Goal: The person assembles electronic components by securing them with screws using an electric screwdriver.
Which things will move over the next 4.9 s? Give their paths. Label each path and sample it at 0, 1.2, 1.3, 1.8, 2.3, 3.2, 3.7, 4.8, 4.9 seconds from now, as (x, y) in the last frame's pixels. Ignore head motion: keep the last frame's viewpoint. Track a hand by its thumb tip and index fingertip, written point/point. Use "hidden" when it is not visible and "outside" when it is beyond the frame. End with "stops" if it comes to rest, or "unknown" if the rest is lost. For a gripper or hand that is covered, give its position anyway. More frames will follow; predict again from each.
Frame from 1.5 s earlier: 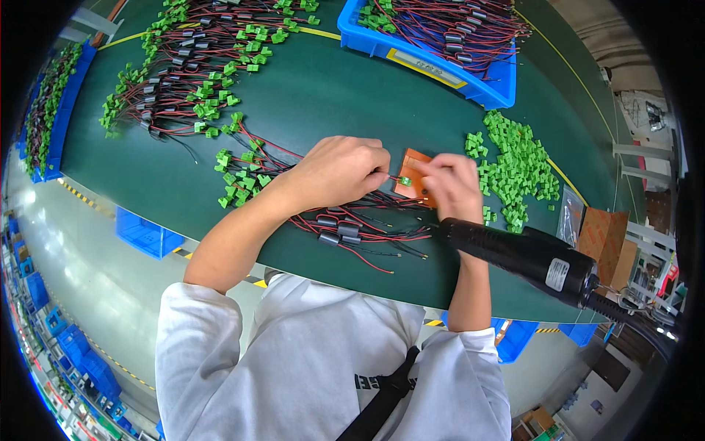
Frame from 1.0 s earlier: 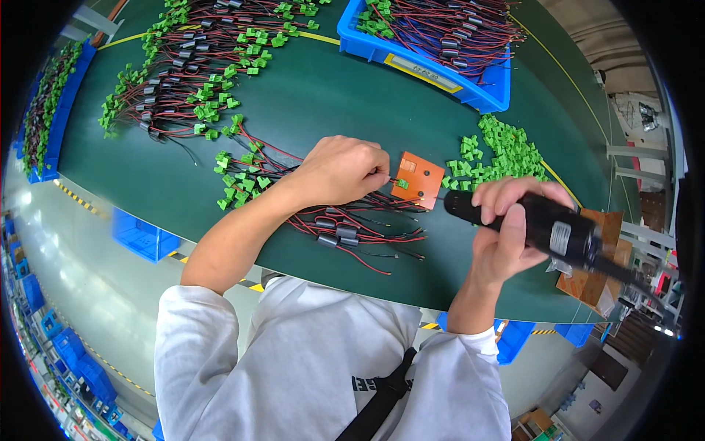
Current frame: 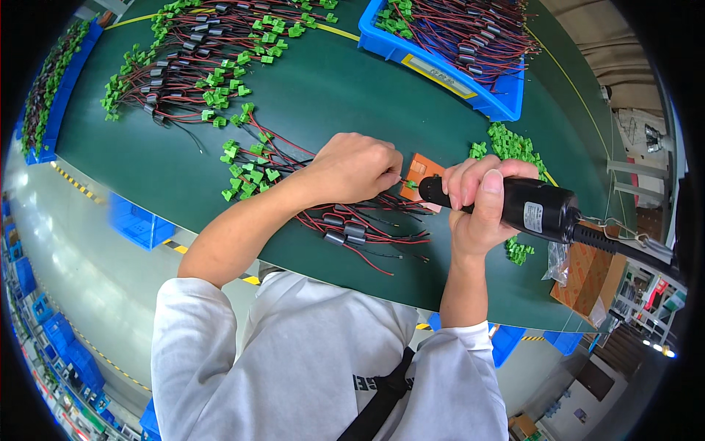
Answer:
black electric screwdriver: (501, 202) (519, 190) (537, 181) (517, 265) stops
red and black cable with ferrite core: (336, 175) (347, 164) (341, 156) (346, 116) stops
red and black cable with ferrite core: hidden hidden (334, 180) (332, 178) (331, 177) (350, 164) (344, 158) stops
small green terminal connector: (411, 184) (411, 183) (408, 182) (422, 109) stops
small green terminal connector: hidden hidden hidden hidden (481, 154) (440, 173) (433, 171) (426, 169) (425, 169)
left hand: (389, 174)/(386, 175) (374, 176)/(376, 169) (355, 165)/(356, 156) (369, 183)/(379, 168) (321, 190)/(342, 171) (369, 189)/(376, 176) (398, 169)/(391, 167) (388, 171)/(380, 167) (388, 171)/(379, 167)
right hand: (484, 172)/(502, 169) (513, 159)/(531, 153) (540, 156)/(558, 145) (458, 172)/(461, 168) (482, 160)/(482, 146) (437, 180)/(436, 162) (428, 181)/(431, 162) stops

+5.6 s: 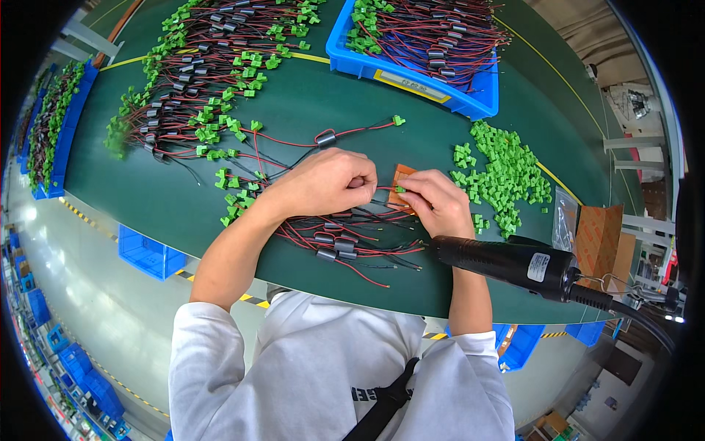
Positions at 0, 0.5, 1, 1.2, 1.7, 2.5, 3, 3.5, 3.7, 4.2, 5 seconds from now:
black electric screwdriver: (504, 262) (504, 262) (523, 240) (509, 211) (484, 199) (480, 198) (474, 188) (475, 187) (525, 183) (513, 243) (513, 243)
red and black cable with ferrite core: (327, 187) (326, 191) (326, 192) (326, 194) (329, 194) (329, 193) (328, 194) (327, 191) (319, 181) (329, 142) (330, 145)
small green terminal connector: (400, 190) (395, 196) (397, 196) (397, 196) (398, 195) (399, 195) (399, 195) (396, 195) (392, 193) (401, 134) (404, 130)
left hand: (370, 191)/(363, 187) (377, 192)/(370, 188) (378, 190)/(371, 187) (378, 191)/(372, 187) (379, 192)/(373, 187) (379, 192)/(374, 188) (379, 192)/(373, 188) (376, 195)/(373, 189) (349, 185)/(346, 178) (335, 144)/(339, 125) (369, 186)/(369, 174)
right hand: (404, 196)/(403, 183) (399, 201)/(399, 191) (550, 260)/(550, 181) (500, 211)/(531, 159) (463, 173)/(490, 158) (458, 173)/(486, 161) (442, 164)/(473, 152) (440, 164)/(469, 149) (530, 163)/(538, 139) (454, 156)/(461, 144) (431, 168)/(427, 154)

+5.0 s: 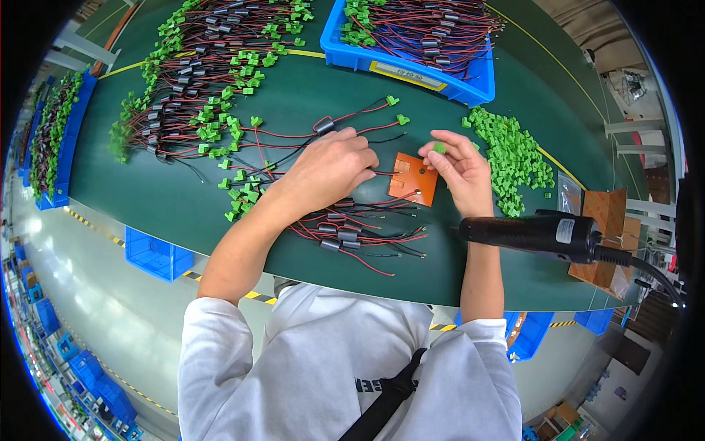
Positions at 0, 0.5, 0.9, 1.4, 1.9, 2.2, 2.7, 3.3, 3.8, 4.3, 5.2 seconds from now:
black electric screwdriver: (530, 235) (530, 235) (530, 235) (530, 235) (530, 235) (530, 235) (530, 235) (524, 225) (496, 190) (482, 182) (479, 169)
small green terminal connector: (439, 148) (420, 159) (419, 165) (415, 165) (409, 169) (407, 169) (398, 178) (401, 184) stops
left hand: (370, 176)/(370, 164) (380, 170)/(369, 171) (383, 179)/(370, 175) (382, 176)/(375, 170) (382, 178)/(375, 172) stops
right hand: (431, 155)/(427, 142) (420, 167)/(419, 152) (414, 172)/(415, 155) (412, 175)/(411, 156) (412, 174)/(409, 160) (410, 175)/(409, 161) (403, 186)/(402, 174) (513, 206)/(503, 148) (467, 165)/(490, 149) (442, 162)/(463, 150) (439, 149)/(461, 137)

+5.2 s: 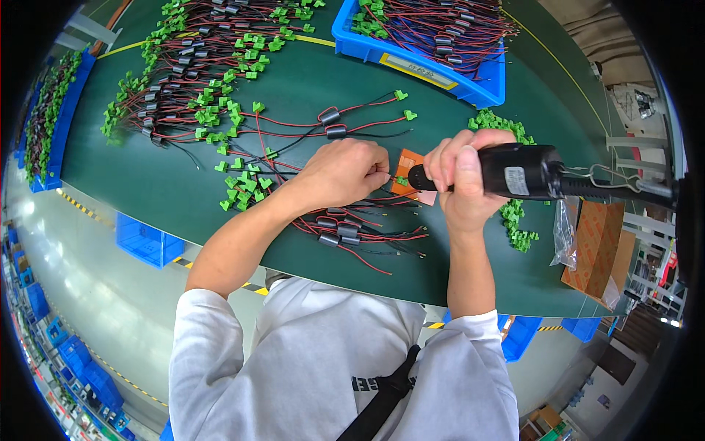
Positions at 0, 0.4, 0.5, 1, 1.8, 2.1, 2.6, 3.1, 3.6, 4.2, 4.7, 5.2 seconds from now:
black electric screwdriver: (486, 173) (489, 172) (519, 173) (521, 254) stops
red and black cable with ferrite core: (332, 178) (329, 173) (327, 170) (338, 127) (340, 136) stops
red and black cable with ferrite core: hidden hidden hidden (305, 188) (324, 168) (325, 168) (327, 170) (328, 174) (331, 176) stops
small green terminal connector: (402, 181) (402, 181) (403, 182) (412, 129) (415, 125) stops
small green terminal connector: hidden hidden hidden hidden (461, 138) (463, 133) (467, 124) (428, 165) (421, 165) (418, 171) (414, 174) (400, 180)
left hand: (383, 178)/(377, 172) (372, 179)/(373, 165) (346, 177)/(352, 160) (350, 129)/(351, 120) (313, 175)/(330, 160) (352, 175)/(365, 158) (384, 173)/(389, 163) (383, 174)/(377, 169) (387, 173)/(378, 171) (388, 174)/(376, 172) (383, 175)/(376, 170) (375, 180)/(370, 176)
right hand: (450, 150)/(473, 140) (470, 149)/(491, 137) (513, 148)/(528, 132) (459, 140)/(465, 128) (467, 141)/(467, 132) (457, 141)/(458, 131) (470, 126)/(468, 113) (426, 171)/(426, 154) (422, 172)/(420, 155) (420, 177)/(416, 160) (416, 179)/(419, 169) (402, 189)/(407, 178)

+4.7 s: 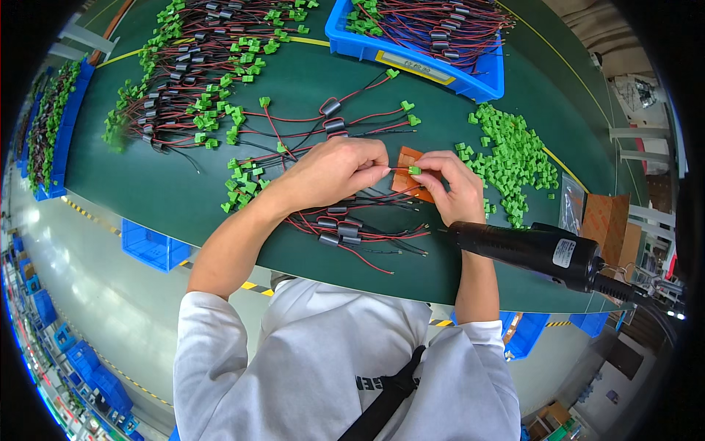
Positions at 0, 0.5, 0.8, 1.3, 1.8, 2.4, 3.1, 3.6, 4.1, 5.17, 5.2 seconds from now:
black electric screwdriver: (527, 249) (527, 249) (527, 249) (520, 206) (497, 189) (490, 179) (493, 176) (486, 169) (545, 160) (527, 233) (527, 233)
red and black cable with ferrite core: (331, 179) (329, 181) (329, 181) (331, 180) (333, 180) (335, 179) (334, 179) (330, 178) (329, 134) hidden hidden
red and black cable with ferrite core: (346, 196) (346, 196) (346, 196) (346, 196) (346, 196) (346, 196) (346, 196) (346, 196) (346, 196) (328, 171) (330, 169)
small green terminal connector: (414, 171) (400, 178) (403, 177) (403, 178) (405, 178) (406, 178) (405, 178) (403, 179) (405, 170) (415, 126) (415, 126)
left hand: (383, 173)/(375, 168) (375, 178)/(370, 174) (376, 177)/(372, 174) (379, 173)/(375, 168) (379, 176)/(375, 170) (380, 174)/(376, 167) (380, 175)/(375, 170) (379, 175)/(374, 170) (333, 154)/(343, 137) (360, 176)/(369, 160) (366, 173)/(374, 158)
right hand: (416, 176)/(419, 166) (403, 186)/(408, 175) (410, 181)/(413, 166) (498, 189)/(537, 150) (471, 162)/(506, 145) (449, 152)/(483, 144) (458, 150)/(491, 133) (438, 144)/(474, 126) (535, 136)/(556, 118) (459, 150)/(464, 139) (459, 149)/(463, 138)

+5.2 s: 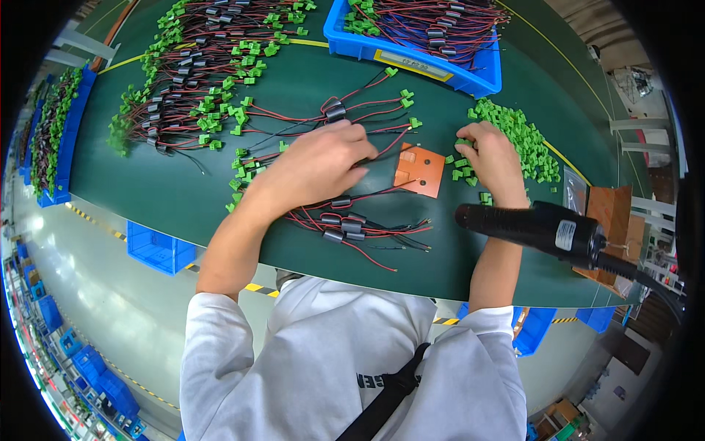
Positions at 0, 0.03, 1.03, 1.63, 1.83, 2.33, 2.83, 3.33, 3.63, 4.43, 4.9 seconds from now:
small green terminal connector: (462, 141) (460, 139) (428, 152) (428, 151) (429, 149) (426, 150) (425, 148) (426, 149) (426, 149) (417, 159) (400, 173)
left hand: (363, 173)/(371, 157) (369, 170)/(376, 155) (392, 164)/(385, 163) (393, 165)/(392, 156) (392, 163)/(391, 157) (395, 167)/(390, 159) (392, 160)/(393, 152) (394, 163)/(394, 156) (396, 162)/(395, 156) (390, 160)/(385, 158) (388, 167)/(383, 162)
right hand: (461, 146)/(465, 135) (460, 145)/(464, 134) (426, 158)/(427, 142) (427, 157)/(427, 142) (427, 156)/(427, 141) (427, 155)/(428, 140) (428, 154)/(428, 140) (429, 154)/(429, 139) (429, 153)/(429, 139) (421, 163)/(421, 150) (404, 181)/(403, 167)

